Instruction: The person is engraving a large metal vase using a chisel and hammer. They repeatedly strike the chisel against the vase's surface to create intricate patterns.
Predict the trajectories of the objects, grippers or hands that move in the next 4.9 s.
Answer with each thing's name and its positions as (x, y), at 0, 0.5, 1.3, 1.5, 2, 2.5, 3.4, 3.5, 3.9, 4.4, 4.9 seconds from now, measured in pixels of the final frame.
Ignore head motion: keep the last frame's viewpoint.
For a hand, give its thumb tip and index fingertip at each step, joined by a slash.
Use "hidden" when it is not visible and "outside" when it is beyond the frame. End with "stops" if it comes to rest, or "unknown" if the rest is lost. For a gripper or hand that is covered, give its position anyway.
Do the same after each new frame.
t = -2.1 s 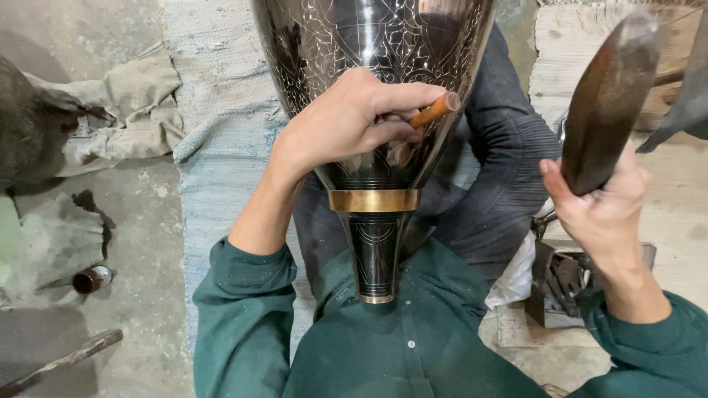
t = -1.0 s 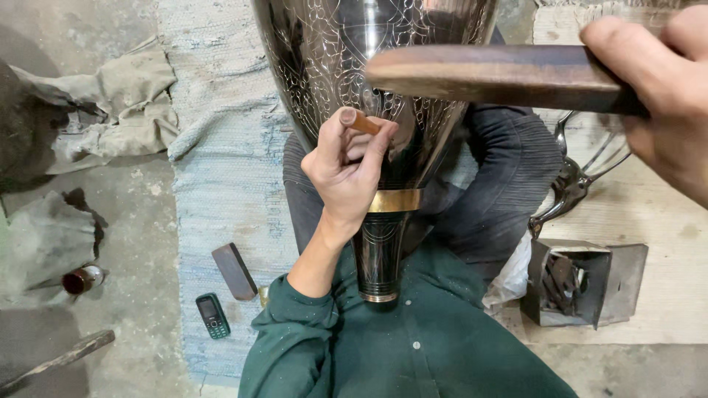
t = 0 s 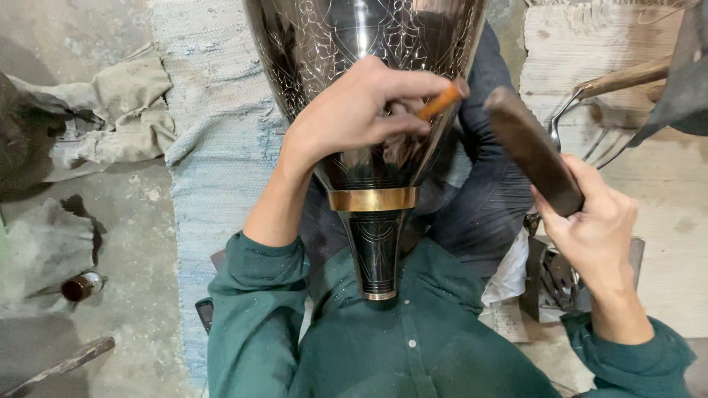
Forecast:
orange-handled chisel: (436, 105) (347, 42) (402, 89) (427, 87) (447, 103) (416, 86) (385, 94) (366, 97) (352, 109) (338, 108) (347, 104)
flat wooden mallet: (537, 157) (476, 94) (524, 112) (511, 116) (540, 126) (596, 69) (509, 85) (511, 42) (417, 42) (467, 45) (435, 69)
large engraved metal vase with brass band: (368, 91) (381, 81) (373, 81) stops
left hand: (425, 127)/(458, 89) (372, 62)/(357, 27) (403, 112)/(410, 66) (417, 109)/(441, 50) (423, 114)/(471, 80) (416, 109)/(431, 51) (391, 106)/(384, 57) (383, 108)/(362, 82) (372, 120)/(350, 92) (361, 110)/(334, 96) (365, 110)/(344, 99)
right hand: (540, 191)/(557, 164) (448, 147)/(457, 119) (501, 172)/(517, 145) (519, 164)/(534, 123) (553, 156)/(585, 125) (591, 133)/(616, 82) (581, 109)/(574, 37) (588, 89)/(569, 10) (561, 60)/(484, 6) (560, 59)/(526, 9) (543, 50)/outside

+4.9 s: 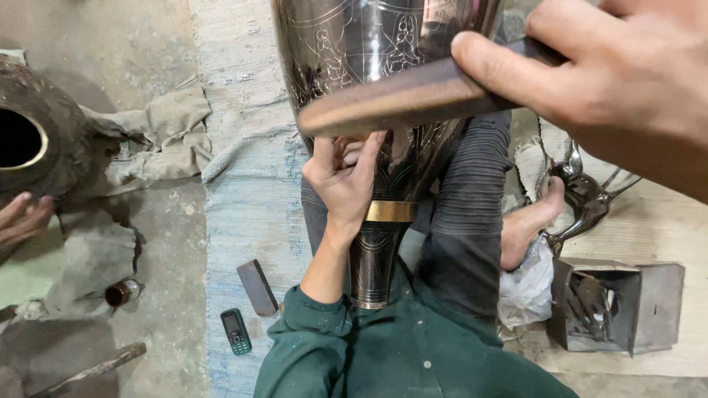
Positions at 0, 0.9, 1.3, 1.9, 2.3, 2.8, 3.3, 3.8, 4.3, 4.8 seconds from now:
orange-handled chisel: (359, 125) (375, 119) (417, 117) (405, 117) (416, 129) (427, 135) (402, 129) (355, 143) (367, 144) (366, 135)
flat wooden mallet: (431, 94) (446, 79) (539, 122) (524, 142) (570, 122) (522, 149) (509, 118) (413, 102) (466, 119) (472, 77)
left hand: (376, 131)/(356, 121) (389, 131)/(378, 108) (418, 139)/(428, 107) (408, 145)/(422, 97) (409, 148)/(431, 109) (413, 151)/(443, 117) (403, 147)/(406, 103) (373, 144)/(354, 145) (376, 147)/(363, 129) (382, 142)/(361, 118)
right hand: (529, 76)/(476, 32) (570, 99)/(521, 36) (570, 168)/(588, 115) (543, 183)/(553, 135) (538, 169)/(563, 131) (544, 182)/(563, 142) (570, 165)/(562, 103) (525, 117)/(469, 57) (586, 116)/(520, 79) (574, 101)/(522, 63)

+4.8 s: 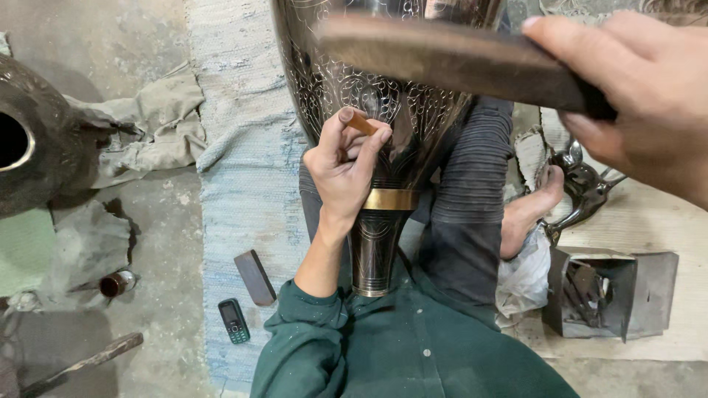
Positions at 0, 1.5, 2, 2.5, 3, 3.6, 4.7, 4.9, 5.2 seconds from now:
orange-handled chisel: (364, 125) (445, 145) (442, 148) (435, 117) (436, 121) (439, 132) (366, 112) (389, 107) (369, 114)
flat wooden mallet: (476, 62) (535, 178) (526, 185) (511, 164) (531, 160) (553, 160) (439, 65) (490, 66) (462, 49)
left hand: (381, 132)/(359, 107) (429, 155)/(464, 132) (424, 160)/(459, 138) (423, 135)/(454, 105) (422, 135)/(452, 107) (419, 140)/(454, 119) (384, 121)/(371, 98) (393, 124)/(387, 94) (383, 126)/(373, 100)
right hand: (584, 87)/(529, 47) (530, 203)/(556, 171) (527, 212)/(556, 183) (521, 209)/(536, 170) (546, 186)/(570, 152) (546, 181)/(568, 145) (542, 75)/(485, 16) (568, 79)/(535, 28) (578, 93)/(519, 30)

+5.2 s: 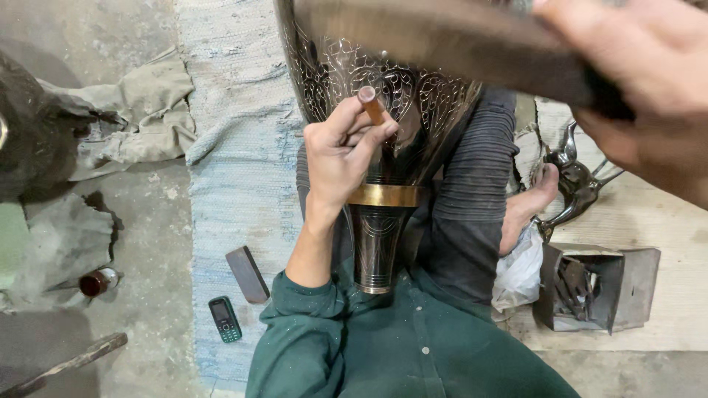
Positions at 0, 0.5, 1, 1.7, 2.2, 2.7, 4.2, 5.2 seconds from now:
orange-handled chisel: (374, 111) (411, 112) (451, 113) (468, 126) (425, 121) (395, 127) (477, 126) (470, 117)
flat wooden mallet: (476, 46) (427, 115) (524, 127) (564, 149) (522, 129) (498, 105) (579, 169) (567, 155)
left hand: (388, 123)/(379, 97) (363, 137)/(351, 133) (442, 138)/(460, 94) (453, 139)/(491, 109) (435, 132)/(434, 104) (413, 134)/(397, 119) (457, 138)/(500, 109) (453, 132)/(479, 101)
right hand: (592, 96)/(538, 30) (518, 212)/(454, 60) (532, 174)/(549, 132) (548, 187)/(583, 155) (577, 162)/(599, 113) (564, 147)/(563, 88) (532, 203)/(573, 174) (551, 191)/(577, 158)

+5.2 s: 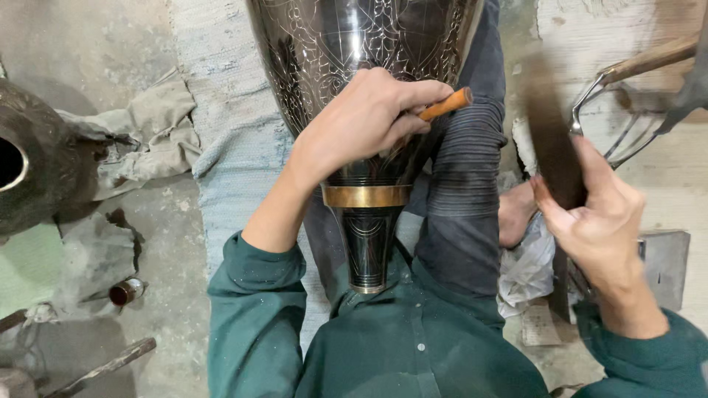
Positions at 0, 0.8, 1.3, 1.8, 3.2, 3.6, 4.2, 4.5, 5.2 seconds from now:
orange-handled chisel: (441, 107) (382, 115) (371, 112) (401, 102) (448, 111) (412, 104) (436, 120) (428, 117) (365, 140)
flat wooden mallet: (553, 138) (469, 90) (488, 60) (503, 85) (595, 135) (494, 145) (580, 132) (524, 130) (459, 116)
left hand: (426, 125)/(448, 90) (393, 122)/(378, 102) (390, 116)/(370, 95) (406, 112)/(400, 79) (432, 131)/(452, 100) (412, 127)/(424, 74) (424, 138)/(452, 100) (419, 137)/(441, 97) (382, 141)/(363, 136)
right hand: (541, 178)/(562, 140) (586, 125)/(556, 74) (581, 101)/(537, 50) (590, 106)/(572, 56) (541, 189)/(565, 153) (526, 185)/(529, 144) (540, 180)/(572, 140) (557, 167)/(578, 117) (574, 145)/(529, 95)

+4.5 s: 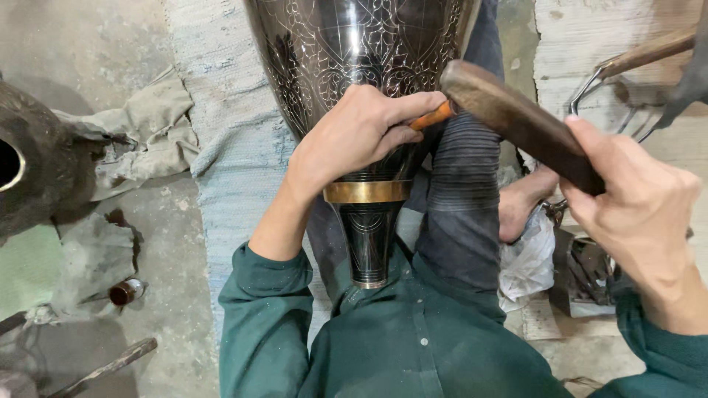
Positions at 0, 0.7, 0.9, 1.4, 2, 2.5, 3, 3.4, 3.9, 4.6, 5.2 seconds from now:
orange-handled chisel: (430, 116) (367, 139) (370, 134) (378, 120) (379, 123) (407, 120) (448, 134) (439, 133) (452, 108) (456, 120) (378, 125)
flat wooden mallet: (528, 128) (462, 114) (427, 135) (504, 97) (468, 86) (511, 123) (558, 171) (554, 169) (506, 190) (528, 187) (484, 126)
left hand: (421, 136)/(443, 95) (384, 140)/(365, 136) (376, 147)/(367, 150) (389, 126)/(372, 104) (391, 130)/(381, 125) (415, 132)/(418, 95) (434, 151)/(463, 120) (428, 149)/(451, 119) (437, 130)/(475, 82) (438, 135)/(478, 104) (397, 124)/(375, 109)
right hand: (560, 165)/(582, 115) (578, 144)/(533, 94) (571, 157)/(518, 98) (569, 147)/(553, 86) (579, 137)/(540, 76) (582, 159)/(580, 98) (519, 201)/(543, 177) (515, 199)/(536, 175) (487, 232)/(514, 191) (514, 217)/(543, 180) (521, 179)/(517, 126)

